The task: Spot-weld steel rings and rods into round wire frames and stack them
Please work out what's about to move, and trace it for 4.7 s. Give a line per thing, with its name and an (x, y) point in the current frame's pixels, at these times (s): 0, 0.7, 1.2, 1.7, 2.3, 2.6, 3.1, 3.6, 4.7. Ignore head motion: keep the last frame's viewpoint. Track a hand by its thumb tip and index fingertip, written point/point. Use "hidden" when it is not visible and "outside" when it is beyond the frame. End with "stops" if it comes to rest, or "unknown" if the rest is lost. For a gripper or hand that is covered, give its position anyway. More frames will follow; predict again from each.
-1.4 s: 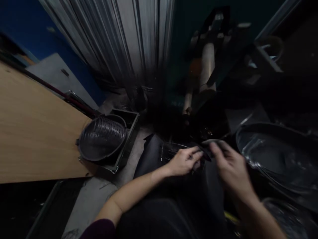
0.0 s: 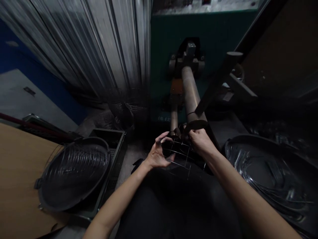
round wire basket frame: (183, 157) (182, 158) (175, 157) (175, 157) (175, 157) (175, 157) (179, 154) (177, 151) (194, 204)
U-shaped steel wire: (183, 134) (184, 136) (186, 137) (186, 137) (186, 137) (184, 135) hidden hidden (202, 133)
U-shaped steel wire: hidden hidden hidden hidden (262, 172) (219, 136) (188, 139) (182, 134) (218, 137)
left hand: (173, 156)/(166, 133) (172, 150)/(169, 130) (149, 159)/(140, 144) (211, 223)/(216, 210) (232, 208)/(232, 214) (174, 167)/(172, 142) (167, 151)/(160, 132) (165, 147)/(158, 128) outside
right hand: (182, 126)/(186, 127) (182, 123)/(184, 123) (279, 176)/(291, 178) outside (260, 174)/(257, 178) (213, 139)/(207, 135) (190, 125)/(190, 125) (183, 123)/(185, 125) (227, 167)/(232, 167)

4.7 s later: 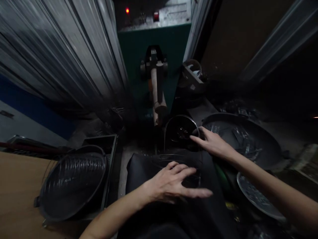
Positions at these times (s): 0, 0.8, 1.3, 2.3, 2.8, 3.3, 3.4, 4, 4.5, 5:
round wire basket frame: (178, 171) (177, 195) (175, 190) (172, 174) (165, 143) (165, 136) (165, 136) (164, 136) stops
U-shaped steel wire: (179, 119) (157, 147) (157, 146) (174, 138) (170, 117) hidden hidden hidden hidden hidden
U-shaped steel wire: (183, 118) (163, 147) (163, 149) (163, 143) hidden hidden hidden hidden hidden hidden
left hand: (183, 190)/(196, 178) (170, 152)/(174, 150) (169, 150)/(170, 145) (166, 178)/(163, 160) (161, 145)/(151, 133) (159, 139)/(149, 125) (159, 139)/(150, 124) (158, 140)/(149, 124) (158, 137)/(150, 122) (157, 138)/(148, 124)
right hand: (190, 136)/(195, 136) (157, 139)/(155, 137) unknown

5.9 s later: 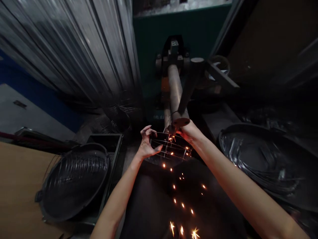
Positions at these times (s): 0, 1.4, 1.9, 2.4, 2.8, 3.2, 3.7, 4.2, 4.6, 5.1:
round wire basket frame: (171, 147) outside outside outside outside (189, 238) (190, 238) (179, 231) outside (160, 191)
U-shaped steel wire: hidden (198, 173) (180, 167) (176, 147) (174, 137) (175, 136) (176, 135) (171, 135) (175, 144) (185, 134)
U-shaped steel wire: hidden (201, 172) (182, 166) (177, 147) (176, 136) (176, 135) (178, 135) (172, 135) (178, 143) (190, 134)
left hand: (162, 146)/(155, 134) (177, 176)/(175, 183) (168, 171)/(173, 164) (168, 152)/(170, 148) (166, 140)/(167, 137) (165, 138)/(166, 137) (167, 137)/(166, 140) (161, 138)/(161, 141) (141, 167)/(146, 165) (139, 176)/(144, 180)
right hand: (172, 122)/(177, 121) (235, 197)/(222, 189) (196, 175)/(187, 164) (195, 156)/(181, 145) (190, 143)/(180, 136) (186, 141)/(180, 136) (185, 139)/(185, 140) (183, 139)/(184, 144) (206, 157)/(204, 162) (268, 197)/(254, 186)

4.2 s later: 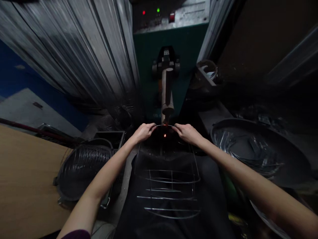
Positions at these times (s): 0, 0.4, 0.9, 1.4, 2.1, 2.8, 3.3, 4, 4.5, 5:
round wire basket frame: (170, 194) (179, 208) (157, 169) (165, 153) (150, 144) (147, 142) (148, 141) (148, 144) (147, 141) (149, 149)
U-shaped steel wire: (165, 125) (167, 130) (177, 125) (188, 135) (171, 132) (165, 131) (167, 130) (164, 129) (163, 125) (168, 145)
U-shaped steel wire: (166, 125) (169, 129) (181, 125) (189, 142) (172, 135) (167, 134) (168, 134) (166, 134) (165, 131) (169, 155)
short steel rod: hidden hidden hidden hidden (183, 144) (170, 131) (168, 130) (168, 129) (167, 128) hidden
left hand: (157, 128)/(157, 131) (141, 147)/(145, 148) (140, 158)/(144, 159) (149, 138)/(153, 141) (138, 139)/(142, 141) (136, 139)/(140, 141) (138, 138)/(141, 140) (138, 135)/(142, 137) (136, 132)/(140, 133) (144, 155)/(149, 156)
right hand: (175, 128)/(177, 133) (190, 139)/(190, 144) (239, 169)/(231, 164) (271, 202)/(274, 203) (185, 143)/(186, 143) (171, 133)/(173, 135) (169, 132)/(172, 133) (168, 129)/(171, 130) (175, 134)/(177, 136) (167, 149)/(166, 150)

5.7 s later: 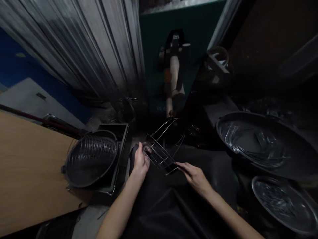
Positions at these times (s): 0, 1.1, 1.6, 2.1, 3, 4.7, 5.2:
round wire basket frame: (160, 156) (156, 134) (152, 133) (153, 132) (151, 133) hidden hidden
U-shaped steel wire: (166, 126) (176, 127) (172, 126) (172, 125) (170, 123) hidden hidden
U-shaped steel wire: (165, 123) (175, 123) (171, 122) (170, 121) (168, 116) hidden hidden
short steel rod: hidden hidden (179, 121) (177, 119) (174, 115) hidden hidden
left hand: (141, 139)/(146, 142) (145, 128)/(148, 132) (141, 126)/(145, 130) (142, 125)/(146, 129) (141, 121)/(145, 126) outside (40, 158)/(48, 157)

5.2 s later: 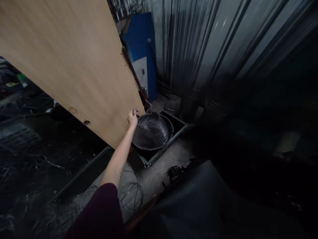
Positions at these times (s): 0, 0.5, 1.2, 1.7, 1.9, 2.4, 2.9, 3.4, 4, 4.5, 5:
round wire basket frame: hidden (280, 183) (271, 215) outside outside outside (301, 212) (297, 188) (289, 183) (271, 183) (233, 158)
U-shaped steel wire: hidden hidden hidden hidden outside outside (293, 177) (288, 169) (287, 160) (289, 174) (285, 164)
left hand: (137, 110)/(140, 112) (236, 145)/(225, 153) (244, 194)/(251, 182) outside unknown

